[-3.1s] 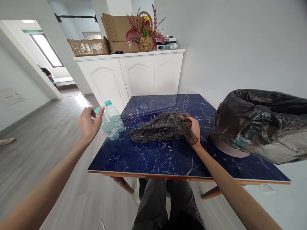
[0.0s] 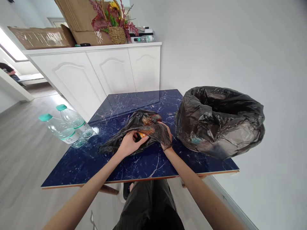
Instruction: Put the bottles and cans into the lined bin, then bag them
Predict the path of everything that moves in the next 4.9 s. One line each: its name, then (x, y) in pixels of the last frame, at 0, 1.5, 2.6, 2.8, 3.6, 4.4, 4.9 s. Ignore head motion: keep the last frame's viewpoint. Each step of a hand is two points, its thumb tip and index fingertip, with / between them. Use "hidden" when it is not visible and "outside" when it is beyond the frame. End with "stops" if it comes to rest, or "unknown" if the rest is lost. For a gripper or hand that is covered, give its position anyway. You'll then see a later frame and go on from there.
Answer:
black plastic bag: (139, 128) (138, 137) (139, 137) (138, 138) (140, 135) (138, 137) (136, 136)
orange soda can: (142, 135) (69, 158) (51, 159) stops
orange soda can: hidden hidden hidden hidden (131, 131) (136, 132) (68, 128)
left hand: (147, 137)/(140, 136) (70, 158)/(60, 148) (62, 160)/(31, 155) (89, 167)/(92, 159) (145, 129)/(144, 120) (146, 133)/(144, 122) (105, 122)/(98, 108)
right hand: (159, 128)/(159, 123) (159, 131)/(158, 126) (160, 130)/(158, 126) (160, 129)/(157, 126) (167, 125)/(161, 122) (160, 126)/(162, 119) (161, 127)/(165, 121)

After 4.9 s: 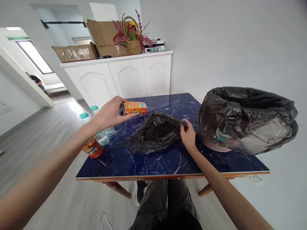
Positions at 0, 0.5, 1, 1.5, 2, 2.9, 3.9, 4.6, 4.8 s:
black plastic bag: (156, 133) (155, 135) (154, 134) (155, 134) (153, 144) (156, 175) (149, 183) (155, 163) (155, 165)
orange soda can: (134, 109) (116, 131) (113, 133) (109, 131) stops
left hand: (135, 116)/(127, 105) (115, 134)/(118, 126) (112, 134)/(118, 124) (140, 136)/(136, 131) (115, 140)/(113, 133) (126, 162)/(130, 165) (133, 180)/(139, 174) (142, 158)/(142, 146) (147, 153)/(148, 142)
right hand: (181, 124)/(183, 120) (180, 126)/(182, 121) (180, 126)/(182, 121) (177, 126)/(181, 121) (189, 157)/(184, 148) (182, 142)/(178, 138) (153, 159)/(149, 146) (170, 148)/(181, 138) (166, 149)/(173, 137)

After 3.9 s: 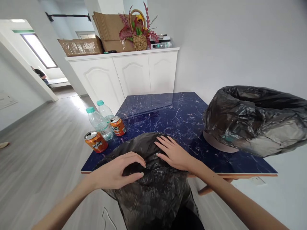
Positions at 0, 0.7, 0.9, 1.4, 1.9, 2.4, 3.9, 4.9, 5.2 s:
black plastic bag: (154, 179) (159, 160) (160, 161) (160, 157) (162, 155) (166, 157) (164, 144) (164, 143) (161, 143)
left hand: (139, 174)/(145, 169) (146, 154)/(146, 142) (152, 149)/(152, 139) (147, 131)/(144, 125) (153, 133)/(151, 126) (134, 190)/(145, 163) (154, 141)/(155, 132) (153, 144)/(154, 135) (141, 144)/(144, 135)
right hand: (158, 155)/(154, 143) (175, 145)/(186, 136) (171, 147)/(178, 134) (176, 147)/(178, 136) (179, 149)/(181, 138) (198, 175)/(194, 152) (180, 147)/(177, 137) stops

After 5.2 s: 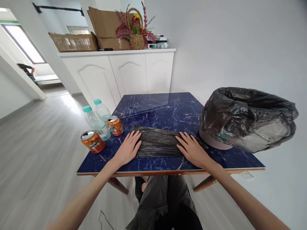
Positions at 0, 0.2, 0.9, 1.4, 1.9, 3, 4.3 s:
black plastic bag: (159, 142) (164, 142) (159, 150) (155, 158) (167, 152) (168, 148) (167, 148)
left hand: (140, 144)/(142, 135) (132, 149)/(135, 141) (105, 162)/(109, 158) (101, 179)/(103, 174) (160, 164)/(165, 147) (156, 165)/(160, 146) (142, 145)/(140, 138)
right hand: (178, 147)/(176, 137) (153, 159)/(150, 149) (139, 172)/(131, 163) (141, 164)/(135, 147) (180, 152)/(187, 137) (168, 173)/(158, 159) (161, 165)/(164, 150)

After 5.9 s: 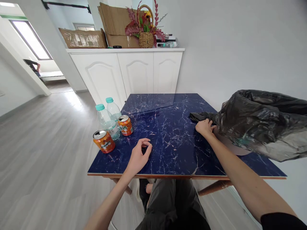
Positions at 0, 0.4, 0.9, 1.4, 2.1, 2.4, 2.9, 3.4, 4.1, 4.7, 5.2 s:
black plastic bag: (204, 118) (204, 111) stops
left hand: (151, 145)/(150, 141) (155, 148)/(155, 143) (161, 129)/(160, 123) unknown
right hand: (198, 122)/(202, 119) (189, 126)/(194, 120) (177, 127)/(178, 122) stops

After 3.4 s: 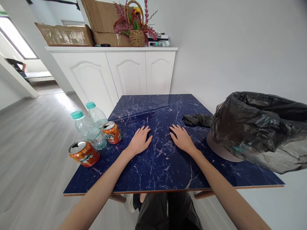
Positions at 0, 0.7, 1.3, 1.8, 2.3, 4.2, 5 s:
bin lined with a black bag: (256, 130) (256, 130) (256, 130) (256, 130) (255, 130) (182, 130) (180, 129)
right hand: (171, 133)/(169, 128) (171, 134)/(169, 128) (171, 134)/(169, 129) (193, 141)/(185, 125) (256, 122)/(258, 116) (232, 132)/(230, 129) (205, 155)/(201, 155)

